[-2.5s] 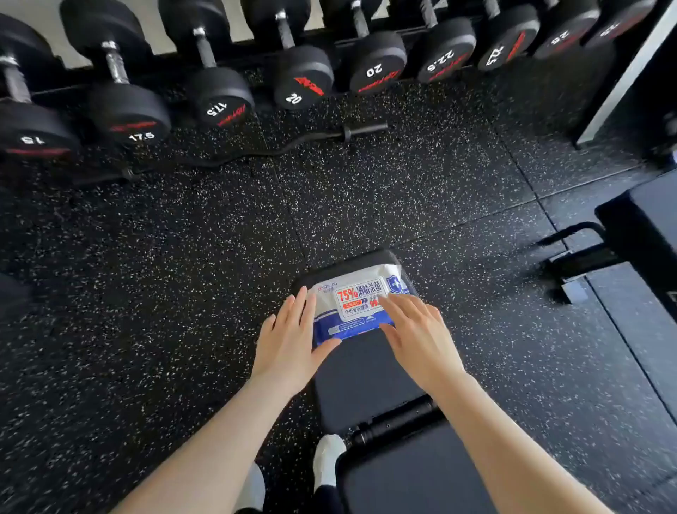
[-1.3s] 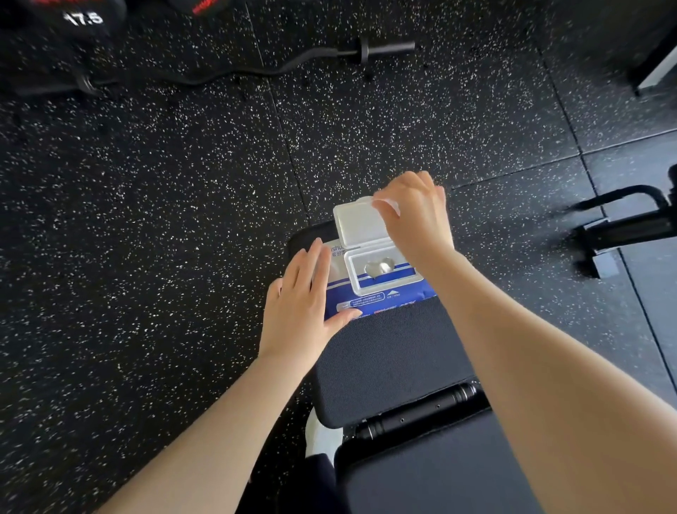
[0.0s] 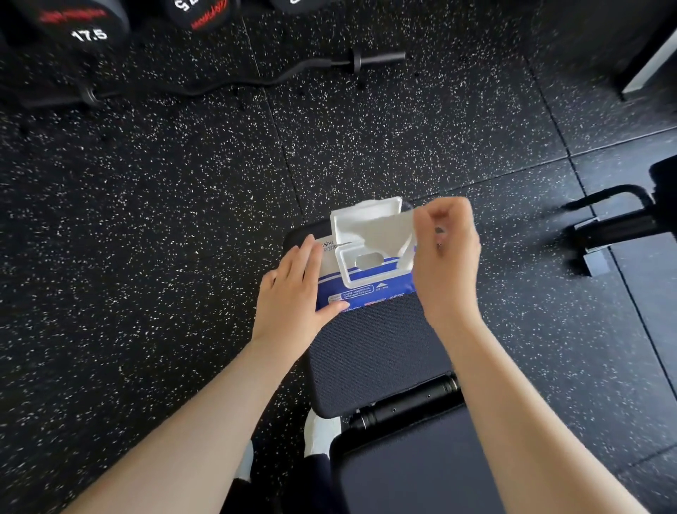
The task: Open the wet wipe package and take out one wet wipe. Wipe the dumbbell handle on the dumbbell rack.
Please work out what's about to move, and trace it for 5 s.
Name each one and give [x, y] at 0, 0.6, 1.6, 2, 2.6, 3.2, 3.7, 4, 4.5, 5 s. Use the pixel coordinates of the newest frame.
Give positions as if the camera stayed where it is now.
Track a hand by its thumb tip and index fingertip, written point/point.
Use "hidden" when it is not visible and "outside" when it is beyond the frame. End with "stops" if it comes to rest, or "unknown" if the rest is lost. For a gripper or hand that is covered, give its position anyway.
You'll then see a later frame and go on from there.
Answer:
blue and white wet wipe package: [366, 268] [374, 261] [391, 317] [391, 317] hidden hidden hidden hidden hidden hidden
white wet wipe: [389, 233] [470, 263] [476, 156] hidden hidden hidden hidden hidden hidden hidden
left hand: [348, 302]/[318, 243] [393, 317]/[376, 267] [429, 116]/[451, 31] unknown
right hand: [423, 210]/[420, 213] [501, 224]/[507, 233] unknown

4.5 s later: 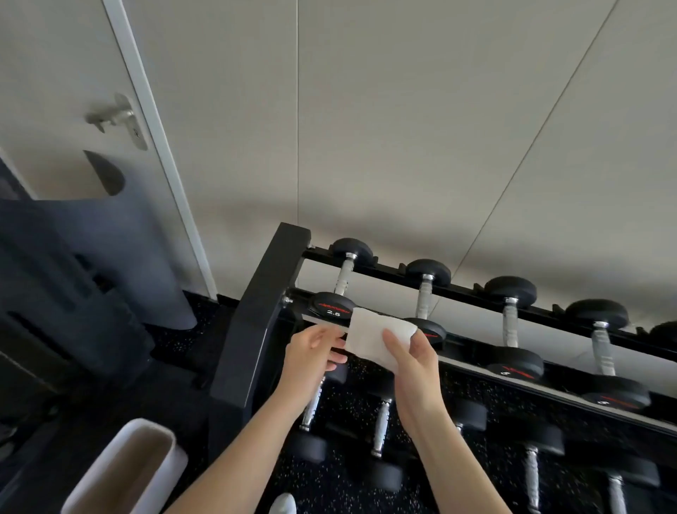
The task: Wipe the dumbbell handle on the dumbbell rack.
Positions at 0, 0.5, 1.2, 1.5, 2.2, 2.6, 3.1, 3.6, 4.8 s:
white wet wipe: [378, 338] [381, 290] [358, 259] [354, 260] [334, 289] [345, 294] [353, 263] [349, 281] [331, 289]
left hand: [336, 329]/[344, 334] [334, 295]/[323, 290] [335, 295]/[326, 292] [334, 297]/[326, 292] [334, 296]/[327, 291] [334, 296]/[327, 291] [334, 296]/[328, 290] [334, 296]/[328, 290] [330, 294]/[322, 288]
right hand: [382, 332]/[382, 329] [387, 284]/[389, 284] [355, 253]/[358, 253] [350, 260]/[351, 257] [336, 294]/[335, 290] [346, 299]/[345, 294] [353, 259]/[354, 259] [351, 275]/[344, 273] [325, 288]/[326, 290]

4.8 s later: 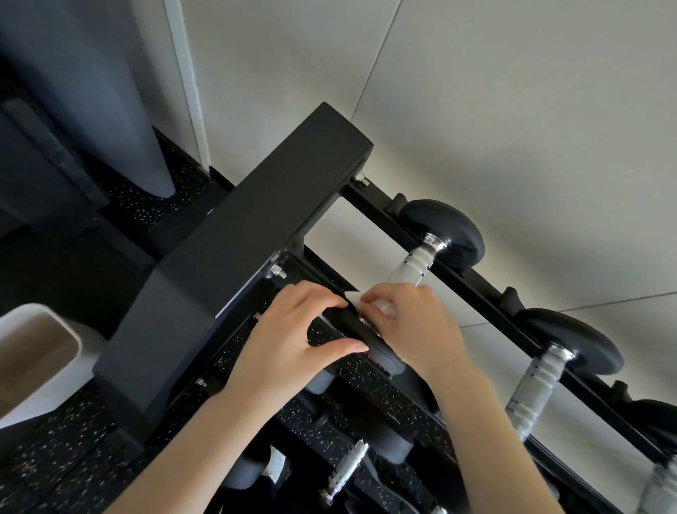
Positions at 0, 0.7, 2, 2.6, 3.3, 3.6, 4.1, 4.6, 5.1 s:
white wet wipe: [368, 303] [419, 240] [581, 393] [562, 357] [519, 435] [532, 446] [570, 377] [564, 372] [546, 375]
left hand: [365, 343]/[351, 308] [364, 342]/[348, 306] [514, 476]/[489, 413] [518, 478]/[485, 420] [530, 488]/[493, 430] stops
right hand: [356, 298]/[356, 297] [419, 234]/[419, 230] [579, 395]/[588, 377] [565, 365]/[563, 354] [517, 441]/[525, 446] [524, 444]/[542, 454] [573, 367]/[582, 371] [569, 362]/[572, 372] [555, 372]/[533, 359]

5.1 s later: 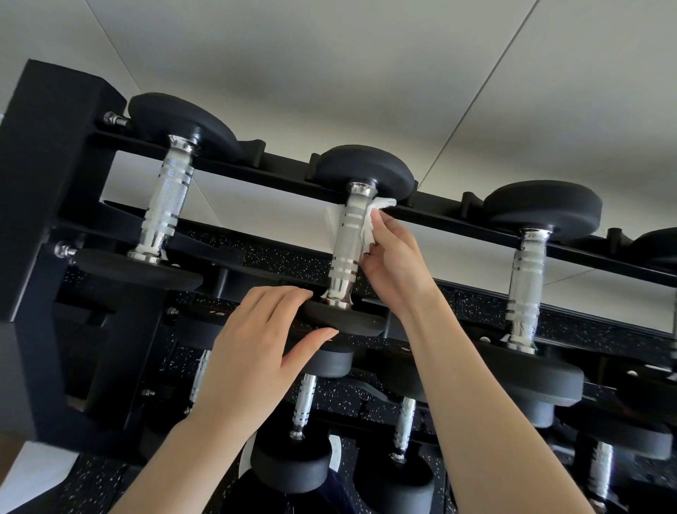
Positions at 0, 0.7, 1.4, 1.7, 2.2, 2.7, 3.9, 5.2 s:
white wet wipe: [368, 220] [355, 280] [314, 280] [319, 275] [323, 220] [337, 218] [590, 272] [530, 330]
left hand: [329, 325]/[306, 295] [328, 325]/[307, 297] [318, 322]/[301, 295] [316, 323]/[301, 297] [314, 319]/[298, 295] [310, 321]/[298, 295] [550, 391]/[518, 344] [556, 392]/[523, 346]
right hand: [370, 212]/[354, 211] [349, 276]/[357, 275] [314, 280]/[314, 274] [306, 280]/[314, 275] [325, 217]/[331, 216] [331, 218]/[338, 217] [594, 273]/[590, 271] [530, 337]/[540, 335]

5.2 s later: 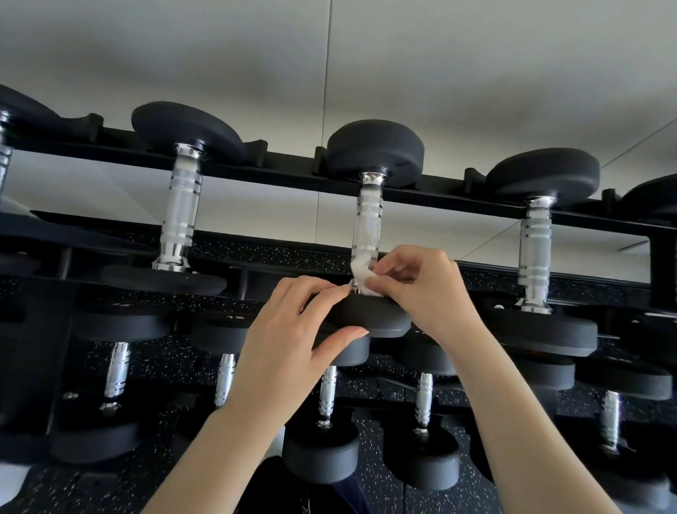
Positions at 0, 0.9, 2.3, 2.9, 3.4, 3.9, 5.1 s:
white wet wipe: [364, 271] [384, 194] [382, 263] [349, 270] [334, 271] [343, 205] [545, 236]
left hand: [362, 322]/[346, 285] [361, 324]/[349, 283] [360, 323]/[344, 287] [359, 322]/[338, 288] [358, 322]/[328, 290] [358, 321]/[326, 289] [494, 341]/[460, 295]
right hand: [365, 278]/[373, 275] [378, 185]/[387, 190] [367, 277]/[367, 277] [347, 273]/[346, 268] [331, 266]/[337, 264] [343, 200]/[346, 194] [548, 244]/[548, 239]

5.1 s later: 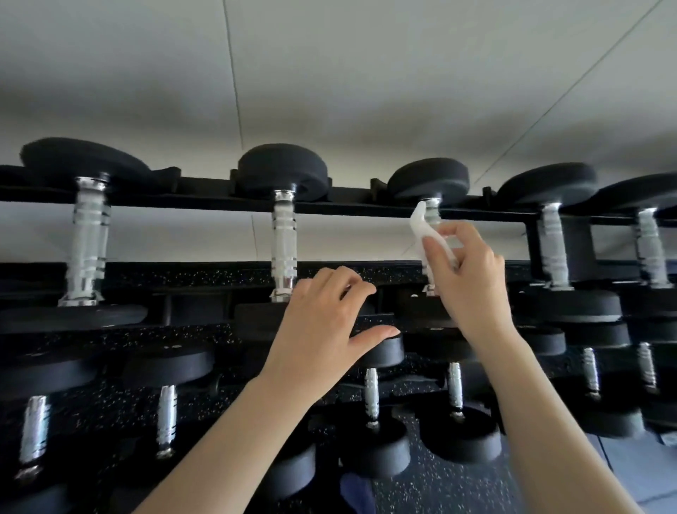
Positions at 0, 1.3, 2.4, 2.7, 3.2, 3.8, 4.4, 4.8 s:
white wet wipe: [426, 231] [432, 203] [438, 280] [443, 278] [448, 251] [435, 212] [432, 239] [438, 265]
left hand: [394, 324]/[368, 289] [459, 316]/[426, 291] stops
right hand: [428, 237]/[430, 233] [441, 205]/[441, 205] [443, 287]/[444, 284] [446, 286]/[449, 283] [441, 249]/[450, 252] [437, 204]/[429, 210] [438, 229]/[415, 241] [439, 261]/[428, 276]

